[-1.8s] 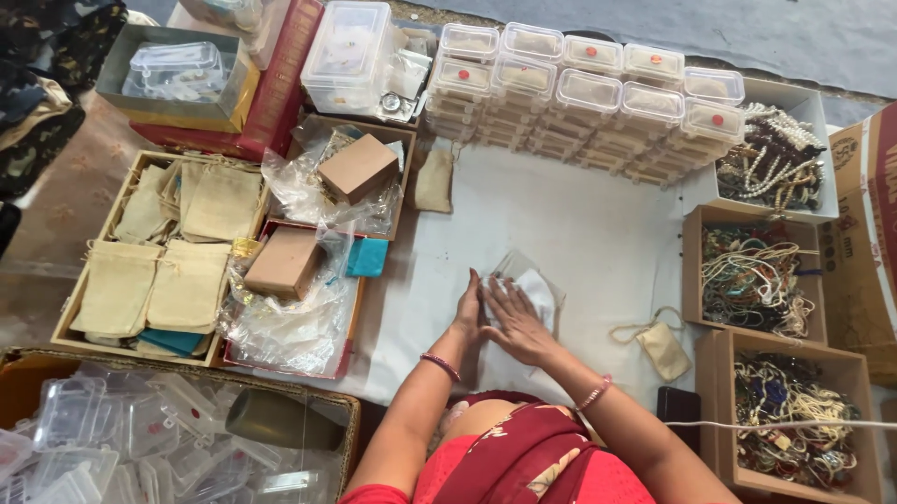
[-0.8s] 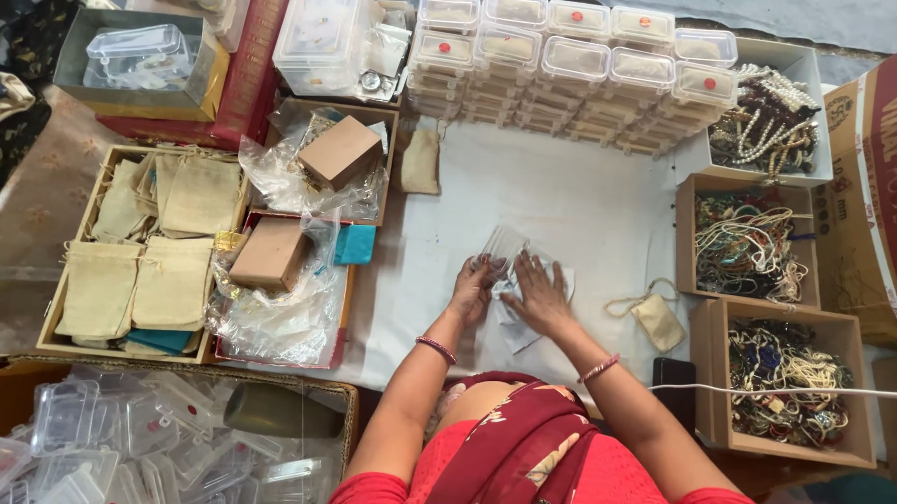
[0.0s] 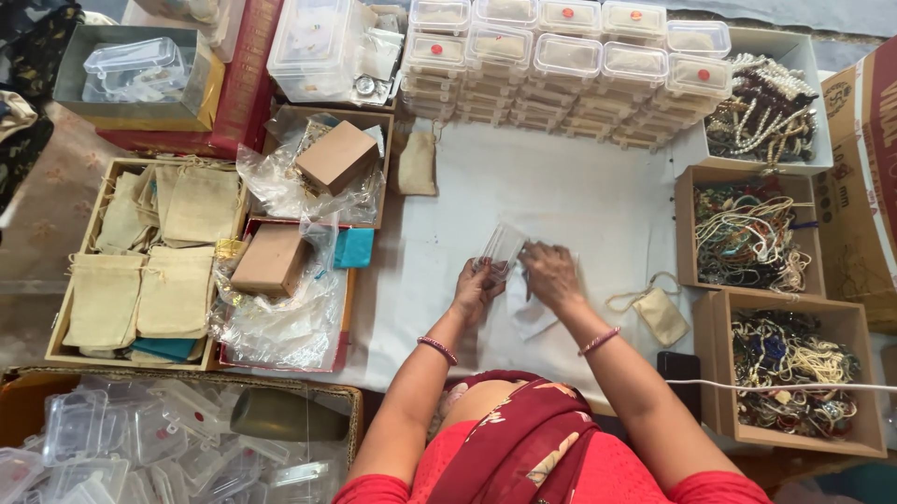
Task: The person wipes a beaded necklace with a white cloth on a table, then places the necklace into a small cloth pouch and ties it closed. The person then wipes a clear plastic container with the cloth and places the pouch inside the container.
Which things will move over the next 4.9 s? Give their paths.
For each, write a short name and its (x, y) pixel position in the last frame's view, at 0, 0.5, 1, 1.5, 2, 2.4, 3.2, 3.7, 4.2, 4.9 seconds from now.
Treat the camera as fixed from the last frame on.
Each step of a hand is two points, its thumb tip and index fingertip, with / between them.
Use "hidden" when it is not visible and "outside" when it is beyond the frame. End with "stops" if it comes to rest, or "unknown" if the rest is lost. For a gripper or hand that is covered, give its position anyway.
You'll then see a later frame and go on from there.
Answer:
white cloth: (540, 297) (546, 291) (548, 289) (551, 288) (549, 291) (558, 283) (552, 285) (551, 281) (543, 290) (524, 286)
right hand: (529, 267)/(520, 255) (522, 285)/(515, 269) (524, 298)/(515, 277) (548, 277)/(540, 264) (550, 271)/(542, 260) (528, 280)/(526, 260) (549, 303)/(527, 287) (540, 292)/(523, 277) (548, 276)/(546, 253) (542, 279)/(526, 265)

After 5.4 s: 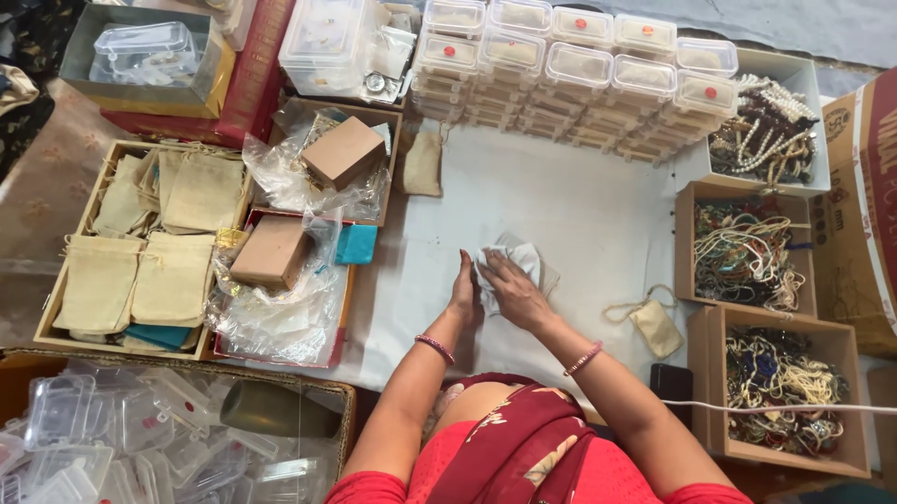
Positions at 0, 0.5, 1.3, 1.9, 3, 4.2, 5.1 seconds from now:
white cloth: (513, 269) (515, 255) (510, 250) (518, 241) (534, 294) (527, 285) (575, 279)
clear plastic hinged container: (510, 269) (512, 260) (500, 258) (502, 256) (517, 264) (516, 260) (518, 237)
left hand: (461, 250)/(496, 253) (461, 249)/(494, 249) (496, 264)/(492, 251) (480, 253)/(487, 248) (488, 259)/(488, 255) (489, 255)/(490, 251) (515, 268)/(514, 249)
right hand: (496, 292)/(481, 265) (486, 283)/(481, 268) (510, 265)/(502, 243) (480, 227)/(489, 207) (507, 315)/(502, 286) (493, 311)/(490, 275) (574, 295)/(583, 278)

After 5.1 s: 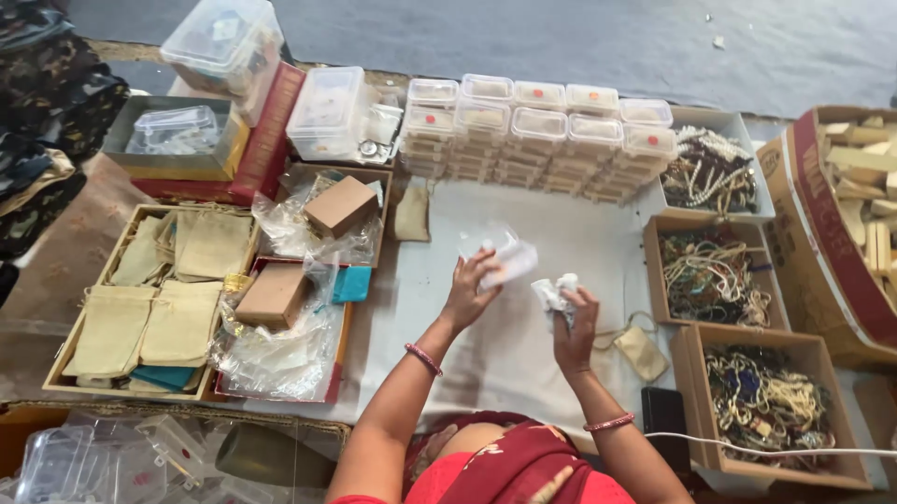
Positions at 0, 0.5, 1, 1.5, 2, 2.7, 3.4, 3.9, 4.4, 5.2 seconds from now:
white cloth: (556, 294) (494, 258) (499, 264) (483, 257) (490, 267) (505, 295) (517, 257) (484, 270) (483, 266) (501, 295)
clear plastic hinged container: (500, 258) (481, 275) (488, 272) (488, 269) (494, 277) (489, 275) (496, 275) (496, 281) (488, 279) (497, 280)
left hand: (500, 287)/(498, 270) (493, 314)/(474, 282) (493, 304)/(475, 276) (493, 304)/(470, 276) (492, 304)/(470, 278) (491, 318)/(473, 276) (496, 318)/(479, 273) (498, 319)/(473, 277) stops
right hand: (557, 310)/(563, 293) (499, 273)/(497, 254) (489, 266)/(486, 261) (477, 266)/(468, 255) (490, 272)/(484, 270) (493, 303)/(495, 295) (512, 254)/(512, 252) (492, 277)/(477, 260) (492, 267)/(477, 256) (495, 311)/(486, 299)

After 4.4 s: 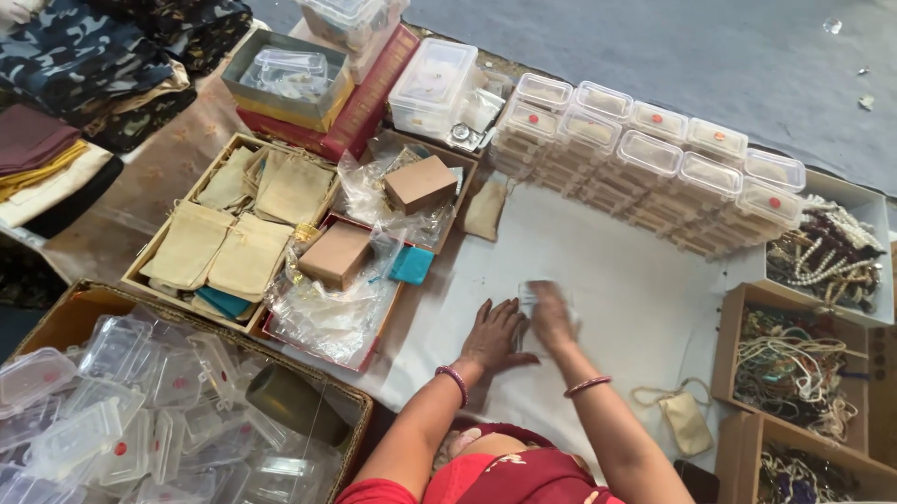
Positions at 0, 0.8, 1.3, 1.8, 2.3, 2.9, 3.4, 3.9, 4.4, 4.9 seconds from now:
white cloth: (537, 302) (548, 338) (549, 341) (561, 348) (562, 313) (602, 300) (602, 300) (602, 300) (602, 300) (617, 286)
small beige drawstring pouch: (685, 423) (685, 423) (685, 423) (685, 423) (685, 423) (671, 405) (659, 390) (534, 330) (540, 332) (543, 333)
left hand: (535, 362)/(520, 311) (533, 362)/(523, 314) (536, 363)/(519, 315) (536, 367)/(521, 317) (535, 367)/(517, 319) (528, 364)/(519, 318) (524, 356)/(518, 323) (523, 350)/(515, 337) (526, 353)/(523, 343) (528, 360)/(525, 343)
right hand: (543, 304)/(531, 288) (535, 350)/(530, 335) (539, 343)/(547, 337) (537, 353)/(531, 345) (543, 316)/(541, 305) (639, 380)/(661, 369) (666, 397)/(670, 386) (547, 336)/(541, 330) (542, 358)/(544, 347) (576, 311)/(587, 301)

